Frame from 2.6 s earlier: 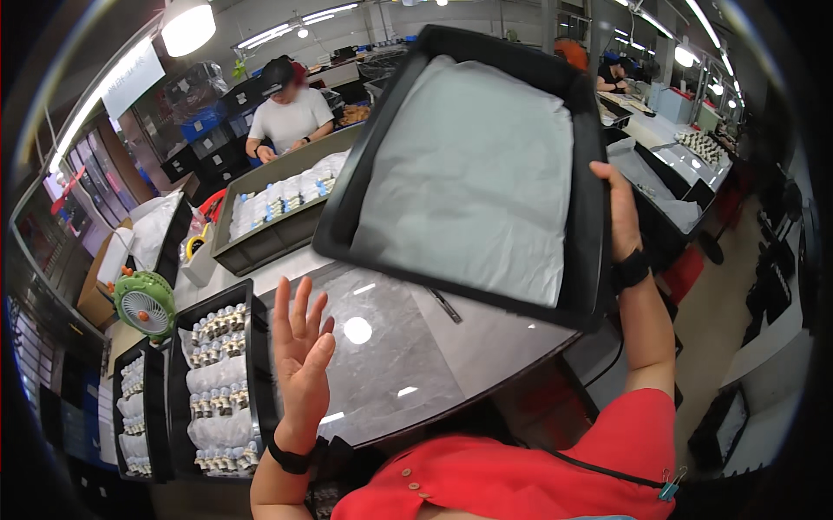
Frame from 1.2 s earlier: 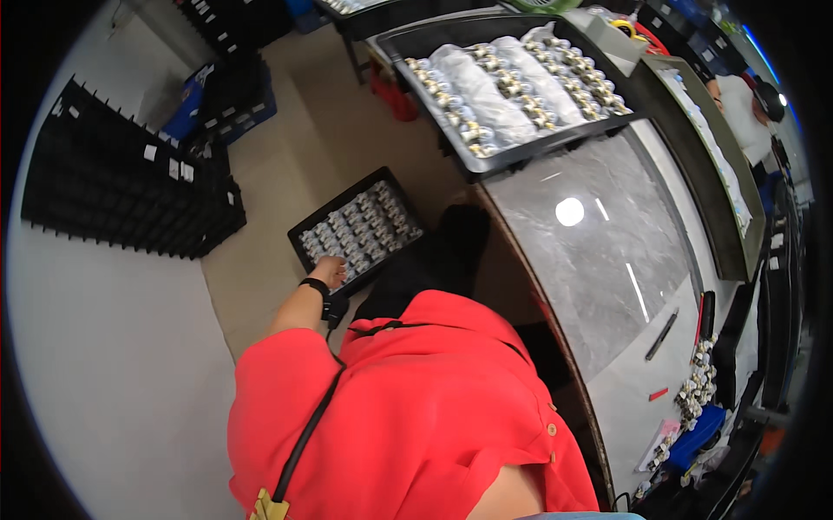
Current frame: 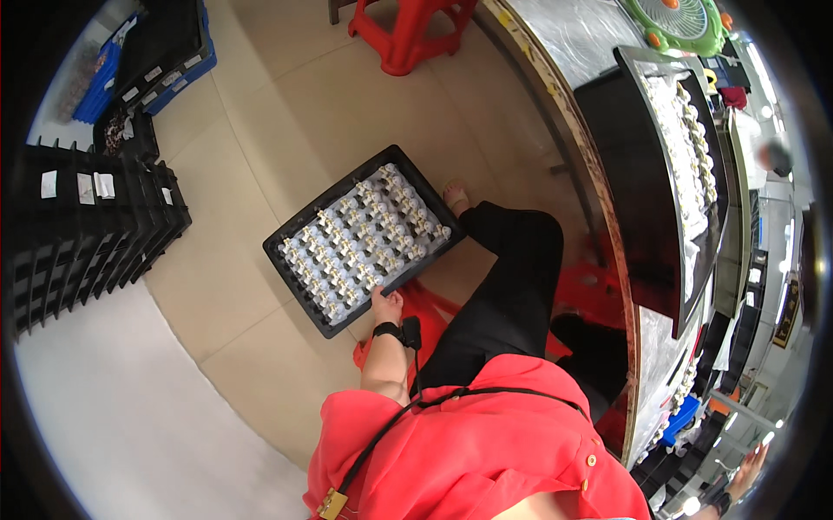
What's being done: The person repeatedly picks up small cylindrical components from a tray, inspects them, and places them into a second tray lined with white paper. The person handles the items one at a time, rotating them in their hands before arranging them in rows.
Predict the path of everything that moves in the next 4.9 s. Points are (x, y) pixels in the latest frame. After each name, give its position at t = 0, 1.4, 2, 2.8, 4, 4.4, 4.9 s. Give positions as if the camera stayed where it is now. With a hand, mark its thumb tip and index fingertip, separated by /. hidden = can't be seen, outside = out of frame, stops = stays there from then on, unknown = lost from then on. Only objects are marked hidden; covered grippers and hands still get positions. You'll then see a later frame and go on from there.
black tray full of figurines: (363, 240) (495, 298) (618, 398) (635, 360) (665, 289) (674, 293) (674, 293)
small white-haired figurine: hidden hidden hidden hidden (633, 312) (633, 312) (662, 314)
left hand: (378, 285)/(383, 285) (420, 387)/(424, 359) (581, 440)/(579, 430) (584, 321)/(570, 322) (631, 361)/(606, 366) (631, 412)/(622, 407) (628, 335)/(646, 331)

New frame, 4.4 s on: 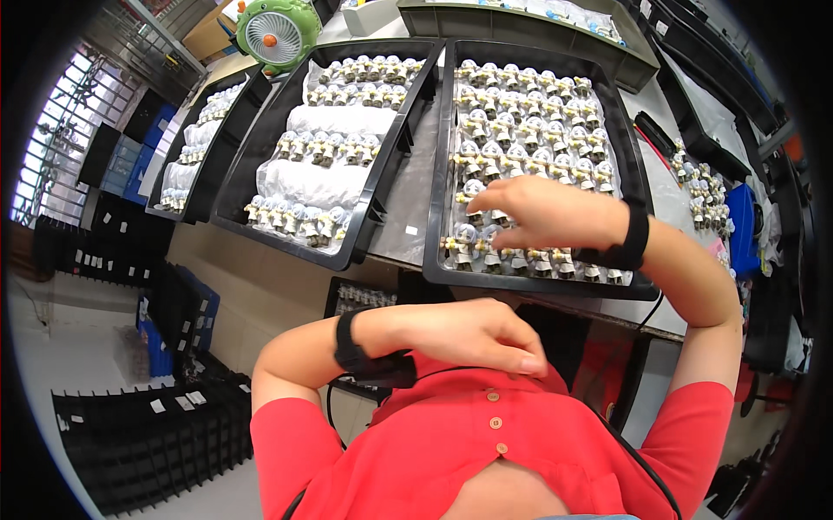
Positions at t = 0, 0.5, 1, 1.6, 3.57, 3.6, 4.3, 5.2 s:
small white-haired figurine: (462, 246) (450, 232) (460, 165) (472, 102) (483, 120) (482, 121) (470, 106) (411, 82)
small white-haired figurine: (491, 250) (492, 212) (492, 171) hidden hidden hidden (489, 195) (489, 195)
left hand: (534, 367)/(542, 363) (439, 283)/(451, 259) (471, 191)/(476, 150) (490, 129)/(484, 88) (467, 98)/(502, 99) (467, 97)/(502, 98) (451, 95)/(473, 84) (415, 81)/(412, 66)
right hand: (501, 240)/(479, 207) (472, 252)/(453, 221) (473, 187)/(464, 150) (480, 189)/(482, 129) (477, 171)/(489, 86) (477, 170)/(488, 86) (483, 149)/(504, 109) (511, 125)/(506, 113)

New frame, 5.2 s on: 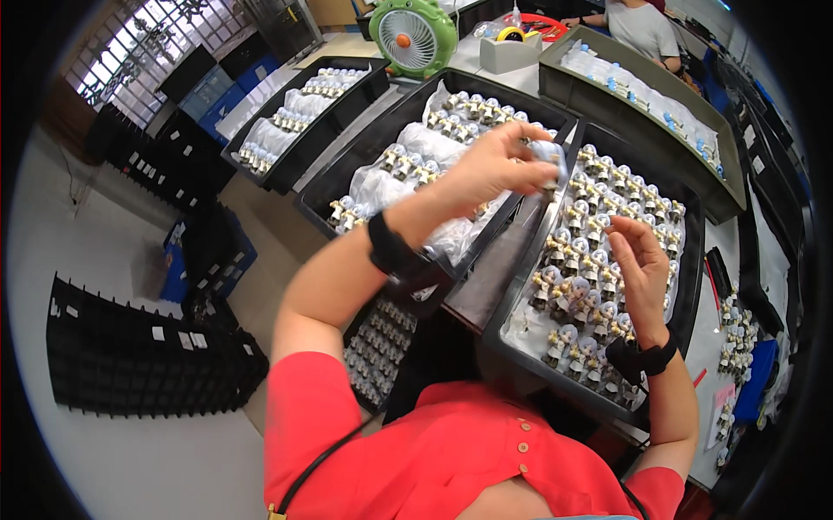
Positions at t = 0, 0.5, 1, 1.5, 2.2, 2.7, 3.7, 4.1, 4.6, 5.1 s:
small white-haired figurine: (549, 166) (471, 153) (520, 170) (515, 175) (511, 178) stops
small white-haired figurine: (577, 298) (577, 298) (577, 298) (577, 298) (573, 292) (571, 289) (607, 230) (600, 224) stops
left hand: (554, 169)/(551, 145) (476, 167)/(467, 148) (512, 186)/(509, 171) (510, 186)/(509, 170) (526, 191)/(525, 167) (585, 249)/(591, 237) (596, 257)/(600, 213) (599, 249)/(597, 211) (600, 251)/(598, 211) (606, 255)/(603, 213)
right hand: (615, 239)/(613, 224) (606, 241)/(604, 228) (608, 238)/(605, 227) (599, 245)/(595, 237) (574, 289)/(578, 257) (552, 319)/(564, 263) (584, 268)/(619, 201) (586, 264)/(615, 201) (586, 262)/(616, 200) (593, 261)/(622, 199)

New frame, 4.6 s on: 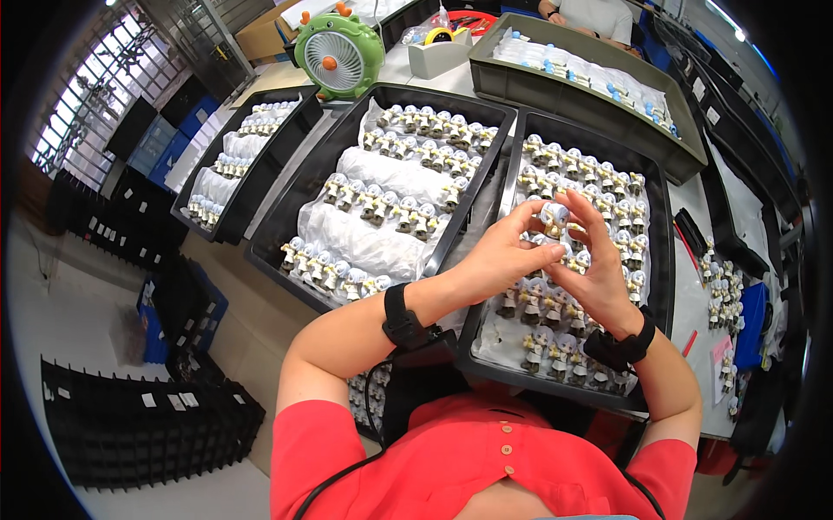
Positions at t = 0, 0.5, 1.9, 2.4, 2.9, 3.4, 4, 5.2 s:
small white-haired figurine: (554, 222) (557, 220) (562, 228) (559, 242) (550, 237) (536, 295) (507, 347) (506, 342)
left hand: (562, 248)/(553, 205) (569, 249)/(558, 205) (548, 221)/(557, 205) (546, 218)/(571, 214) (536, 219)/(558, 210) (535, 302)/(550, 286) (496, 361)/(514, 345) (500, 351)/(506, 327)
right hand: (549, 261)/(570, 192) (557, 258)/(577, 189) (552, 268)/(582, 189) (537, 283)/(583, 188) (536, 276)/(576, 187) (583, 258)/(576, 224) (767, 269)/(766, 262) (766, 308)/(772, 304)

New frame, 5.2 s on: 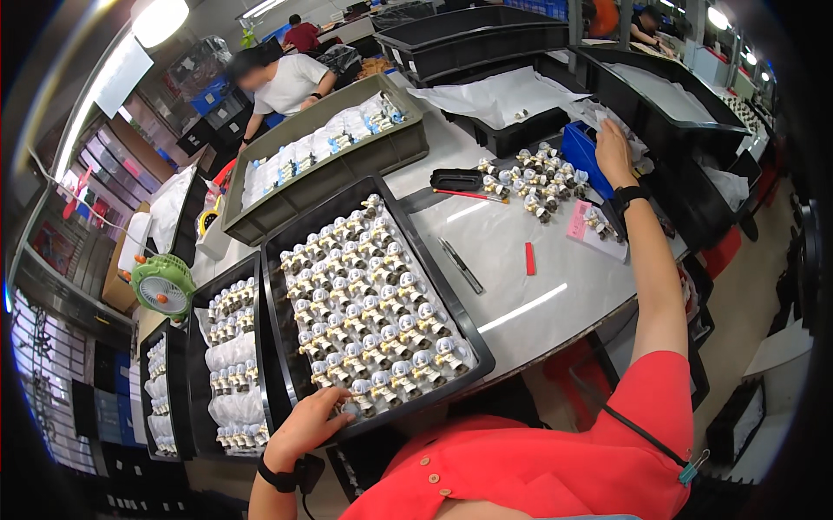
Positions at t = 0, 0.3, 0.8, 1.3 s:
crumpled white paper sheet: (622, 134) (622, 134) (616, 137) (680, 190)
right hand: (596, 133)/(600, 121) (615, 136)/(624, 137) (643, 153)/(653, 157) (712, 227)/(714, 225)

